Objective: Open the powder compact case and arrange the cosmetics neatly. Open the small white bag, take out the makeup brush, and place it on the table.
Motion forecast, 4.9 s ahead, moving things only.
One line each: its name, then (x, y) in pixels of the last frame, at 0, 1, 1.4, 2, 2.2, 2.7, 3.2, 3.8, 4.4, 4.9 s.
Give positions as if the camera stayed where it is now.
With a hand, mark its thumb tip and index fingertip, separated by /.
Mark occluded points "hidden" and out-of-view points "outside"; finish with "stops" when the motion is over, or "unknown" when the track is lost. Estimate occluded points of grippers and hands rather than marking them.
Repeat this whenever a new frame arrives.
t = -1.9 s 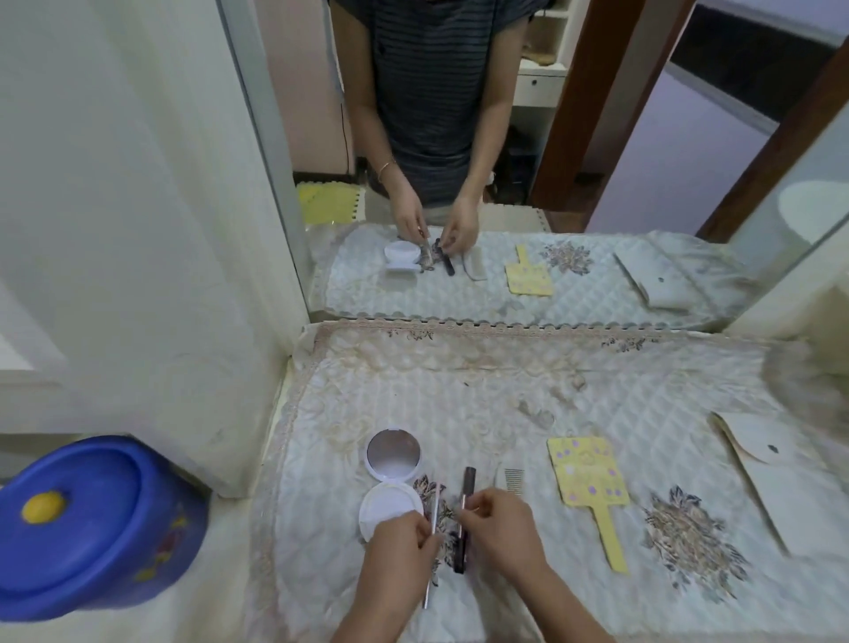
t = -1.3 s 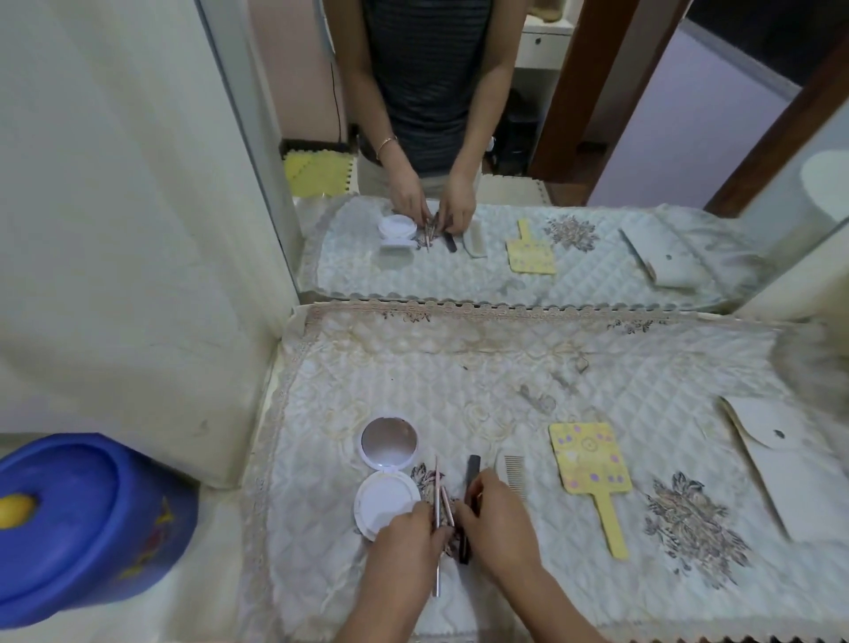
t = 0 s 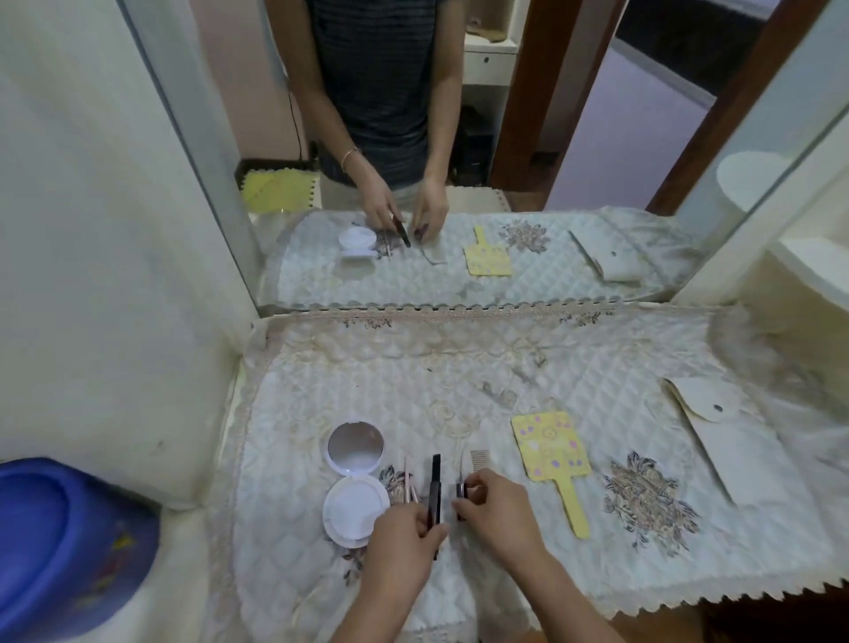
white fine-tooth comb: (478, 464) (483, 469) (483, 490) stops
yellow hand mirror: (552, 452) (558, 451) (535, 482) (545, 480) stops
small white snap pouch: (730, 439) (730, 439) (730, 439) (737, 446) (730, 441) (711, 436) (707, 454) (728, 455) (723, 476) (709, 489)
left hand: (449, 519)/(438, 534) (508, 547)/(490, 523) (498, 515)/(481, 500) (683, 496)/(678, 485) (728, 460)/(701, 431) (684, 428)/(655, 401) (682, 413)/(677, 411) (725, 437)/(701, 431) (729, 446)/(702, 433) (722, 469)/(694, 467)
right hand: (457, 495)/(459, 484) (552, 475)/(551, 460) (541, 505)/(523, 521) (724, 453)/(724, 425) (730, 445)/(735, 421) (717, 429)/(710, 423) (722, 401)/(694, 404) (714, 381)/(726, 387) (692, 420)/(711, 415) (755, 368)/(709, 365)

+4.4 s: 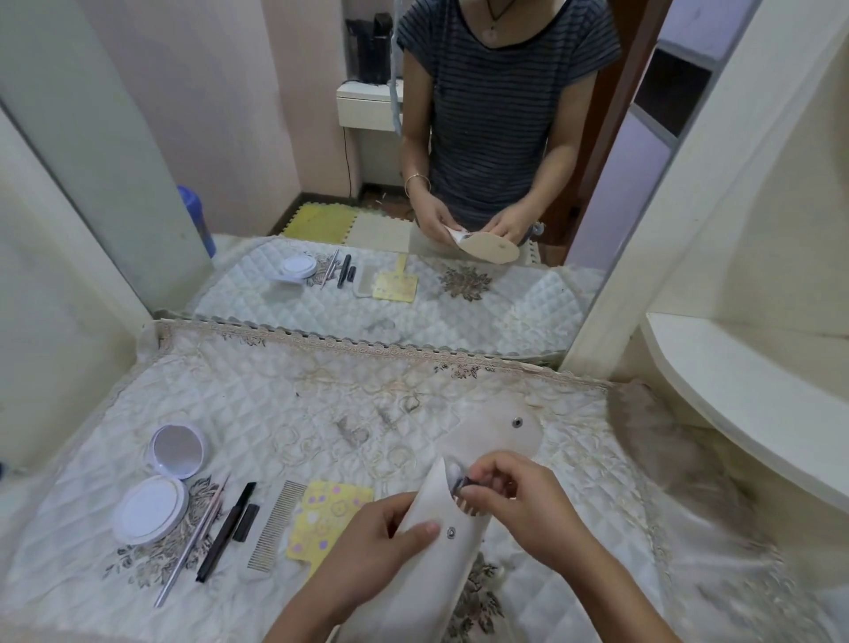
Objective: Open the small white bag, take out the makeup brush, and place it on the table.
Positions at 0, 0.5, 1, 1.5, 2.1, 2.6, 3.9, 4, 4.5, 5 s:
small white snap pouch: (430, 557) (416, 568) (392, 569) (269, 553) (384, 538) (456, 540) (463, 563) (460, 565) (464, 563) (445, 553)
bunch of silver makeup brushes: (462, 488) (480, 485) (529, 433) (377, 549) (385, 524) (397, 488) (397, 488) (397, 488) (385, 515) (385, 537)
left hand: (445, 524)/(454, 507) (430, 547)/(437, 543) (398, 541)/(405, 543) (260, 521)/(271, 518) (381, 519)/(394, 514) (457, 484)/(470, 497) (460, 512)/(468, 506) (450, 515)/(447, 502) (405, 592)/(397, 538) (378, 568)/(383, 511)
right hand: (457, 492)/(468, 489) (502, 443)/(502, 436) (551, 399)/(551, 398) (388, 509)/(392, 515) (427, 398)/(442, 365) (485, 485)/(464, 476) (460, 525)/(456, 518) (462, 530)/(459, 524) (456, 559)/(502, 503) (420, 571)/(449, 491)

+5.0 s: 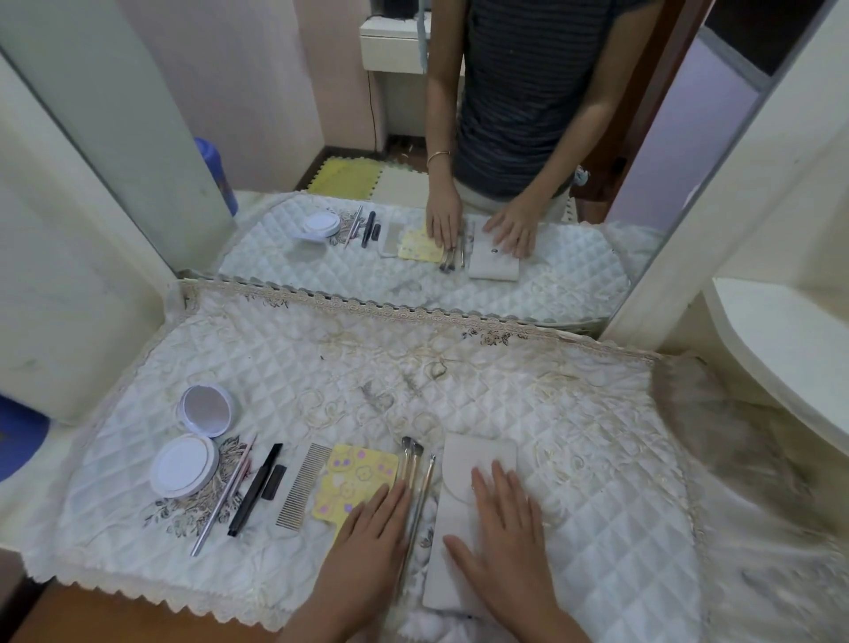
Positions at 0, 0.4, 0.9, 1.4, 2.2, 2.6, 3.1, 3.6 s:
white round powder compact: (194, 440) (194, 440) (194, 440) (194, 440) (194, 440) (194, 440) (195, 441) (231, 457)
thin silver-pink makeup pencil: (223, 497) (223, 497) (223, 497) (223, 497) (247, 490) (261, 479) (223, 498) (223, 498)
small pink pencil cap: (240, 476) (240, 476) (240, 476) (240, 476) (263, 475) (275, 476) (263, 482) (263, 482)
black eyebrow pencil: (255, 491) (255, 491) (255, 491) (255, 491) (268, 492) (280, 494) (268, 493) (268, 493)
white fine-tooth comb: (301, 485) (301, 485) (300, 468) (291, 469) (298, 460) stops
bunch of silver makeup brushes: (410, 506) (413, 515) (400, 475) (334, 503) stops
left hand: (403, 532)/(408, 478) (386, 512)/(381, 475) (343, 510)/(347, 468) (299, 542)/(304, 482) (221, 544)/(252, 491) (235, 544)/(262, 496) (213, 491)/(179, 436) (225, 513)/(212, 459)
right hand: (445, 539)/(476, 462) (450, 541)/(470, 482) (390, 512)/(402, 487) (334, 518)/(359, 500) (291, 561)/(272, 486) (284, 517)/(289, 488) (262, 521)/(280, 483) (257, 526)/(281, 488)

